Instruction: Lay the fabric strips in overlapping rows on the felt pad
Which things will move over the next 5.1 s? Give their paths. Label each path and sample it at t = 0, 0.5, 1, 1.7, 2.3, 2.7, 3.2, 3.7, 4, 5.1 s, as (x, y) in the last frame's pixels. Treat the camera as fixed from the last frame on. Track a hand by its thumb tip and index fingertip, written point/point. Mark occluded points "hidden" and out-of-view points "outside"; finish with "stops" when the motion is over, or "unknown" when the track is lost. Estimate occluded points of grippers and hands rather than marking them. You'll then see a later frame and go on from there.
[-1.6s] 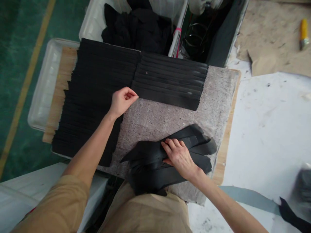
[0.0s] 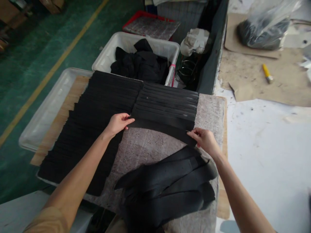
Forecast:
black fabric strip: (156, 172) (156, 172) (156, 172) (156, 172) (160, 161) (161, 157) (165, 141) (160, 136) (148, 130) (161, 128)
left hand: (136, 120)/(132, 121) (134, 114)/(131, 116) (134, 114)/(130, 115) (138, 128)/(136, 127) (148, 166)/(152, 164) (147, 157)/(143, 159) (138, 148)/(137, 147) (164, 143)/(162, 141) (127, 117)/(125, 119) (131, 119)/(128, 121)
right hand: (188, 133)/(191, 137) (191, 125)/(193, 130) (190, 124)/(193, 130) (173, 175)/(170, 164) (173, 163)/(172, 163) (178, 162)/(178, 163) (186, 149)/(187, 149) (166, 156)/(169, 140) (171, 148)/(172, 152) (188, 130)/(193, 136)

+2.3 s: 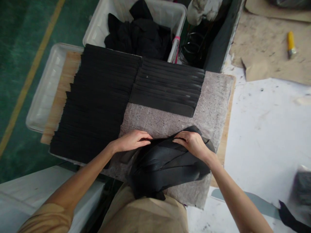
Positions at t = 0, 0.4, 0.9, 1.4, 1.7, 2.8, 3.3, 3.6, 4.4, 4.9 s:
black fabric strip: (161, 140) (163, 137) (166, 121) (161, 114) (149, 108) (162, 109) stops
black fabric strip: hidden hidden hidden hidden hidden (166, 145) (166, 145) (166, 145) (164, 138) (160, 116)
left hand: (150, 143)/(154, 142) (148, 135)/(145, 138) (140, 128)/(138, 127) (166, 119)/(163, 118) (125, 92)/(123, 95) (131, 99)/(129, 102) (131, 100)/(128, 102) (130, 100)/(127, 100) (150, 142)/(153, 142) (134, 109)/(132, 108)
right hand: (174, 141)/(173, 141) (178, 140)/(179, 142) (188, 127)/(189, 128) (167, 132)/(171, 118) (173, 127)/(174, 131) (191, 110)/(196, 117) (191, 112)/(196, 114) (188, 122)/(191, 118) (177, 136)/(178, 137) (191, 121)/(192, 128)

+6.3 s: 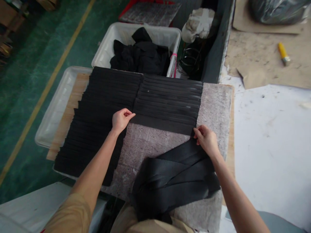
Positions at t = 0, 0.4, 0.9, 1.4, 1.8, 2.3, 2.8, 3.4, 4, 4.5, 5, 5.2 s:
black fabric strip: hidden hidden (173, 157) (178, 169) (177, 165) (184, 149) (191, 146) (162, 131) stops
black fabric strip: hidden hidden hidden hidden hidden hidden (162, 174) (162, 174) (162, 174) (162, 174) (153, 169) (159, 162)
pile of black fabric strips: (174, 180) (174, 180) (174, 184) (172, 192) (174, 189) stops
left hand: (135, 114)/(131, 116) (135, 114)/(131, 115) (149, 138)/(148, 135) (162, 189)/(166, 173) (168, 183)/(170, 166) (163, 164)/(164, 163) (162, 153)/(159, 152) (132, 123)/(128, 124) (132, 120)/(129, 122) (132, 121)/(129, 121) (148, 177)/(157, 161) (148, 160)/(155, 157)
right hand: (195, 129)/(196, 134) (195, 129)/(197, 132) (188, 162)/(187, 147) (198, 182)/(190, 171) (195, 158)/(196, 162) (210, 139)/(210, 145) (230, 139)/(228, 141) (191, 134)/(197, 142) (191, 133)/(195, 138) (191, 135)/(195, 135) (162, 178)/(156, 164) (171, 167)/(165, 163)

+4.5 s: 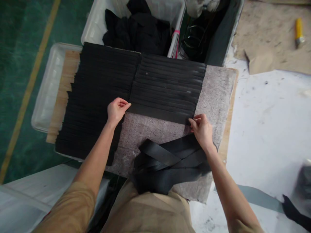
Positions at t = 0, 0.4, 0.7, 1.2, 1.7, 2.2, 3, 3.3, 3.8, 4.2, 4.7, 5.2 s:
black fabric strip: (160, 153) (152, 149) (157, 143) (163, 140) (159, 121) stops
black fabric strip: hidden hidden hidden hidden (165, 151) (165, 151) (165, 151) (165, 151) (165, 151) (165, 151) (169, 159) (171, 159)
pile of black fabric strips: (170, 165) (170, 165) (170, 165) (170, 165) (170, 165) (170, 165) (170, 165) (170, 165) (170, 165) (170, 166) (170, 174) (172, 179)
left hand: (130, 104)/(127, 104) (147, 156)/(155, 142) (147, 141)/(154, 139) (146, 137)/(145, 137) (133, 113)/(129, 113) (131, 109)/(126, 110) (130, 107)/(126, 109) (130, 108)/(127, 109) (131, 108)/(127, 108) (135, 117)/(132, 115) (158, 167)/(160, 154) (160, 169)/(161, 160)
right hand: (190, 119)/(194, 119) (160, 157)/(155, 145) (169, 148)/(164, 145) (184, 137)/(187, 141) (190, 127)/(189, 126) (191, 121)/(193, 126) (190, 120)/(193, 124) (191, 120)/(193, 124) (191, 120)/(194, 123) (183, 146)/(184, 135) (182, 165)/(181, 152) (189, 160)/(186, 158)

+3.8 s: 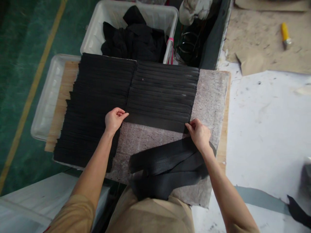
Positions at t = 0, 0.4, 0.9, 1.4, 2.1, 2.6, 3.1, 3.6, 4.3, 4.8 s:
black fabric strip: (162, 155) (162, 155) (167, 163) (168, 164) (168, 152) (158, 131) (156, 128) stops
pile of black fabric strips: (168, 168) (167, 171) (168, 179) (170, 184) (172, 179) stops
left hand: (128, 114)/(124, 114) (131, 123)/(129, 121) (157, 173)/(158, 159) (158, 174)/(159, 164) (143, 152)/(140, 153) (129, 125)/(125, 127) (125, 119)/(122, 121) (126, 118)/(123, 121) (126, 118)/(123, 120) (125, 123)/(123, 123)
right hand: (187, 123)/(190, 126) (180, 150)/(181, 139) (180, 169)/(179, 155) (187, 164)/(184, 162) (194, 150)/(195, 151) (188, 135)/(192, 140) (186, 131)/(191, 137) (186, 129)/(190, 136) (187, 129)/(190, 135) (177, 160)/(177, 153)

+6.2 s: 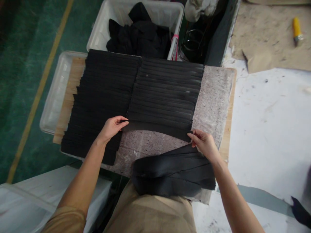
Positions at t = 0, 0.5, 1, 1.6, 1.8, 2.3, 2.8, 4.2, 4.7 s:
black fabric strip: hidden hidden hidden (158, 163) (158, 163) (158, 161) (158, 150) (157, 131) (157, 131)
left hand: (130, 123)/(128, 121) (129, 118)/(126, 119) (129, 117)/(125, 119) (131, 126)/(128, 125) (145, 163)/(147, 154) (146, 166)/(149, 159) (144, 147)/(144, 148) (127, 121)/(125, 123) (128, 122)/(125, 123)
right hand: (189, 133)/(192, 140) (186, 129)/(190, 134) (186, 130)/(190, 134) (172, 157)/(174, 149) (168, 170)/(165, 158) (171, 164)/(168, 160) (175, 150)/(176, 150) (185, 135)/(190, 140) (186, 135)/(190, 140)

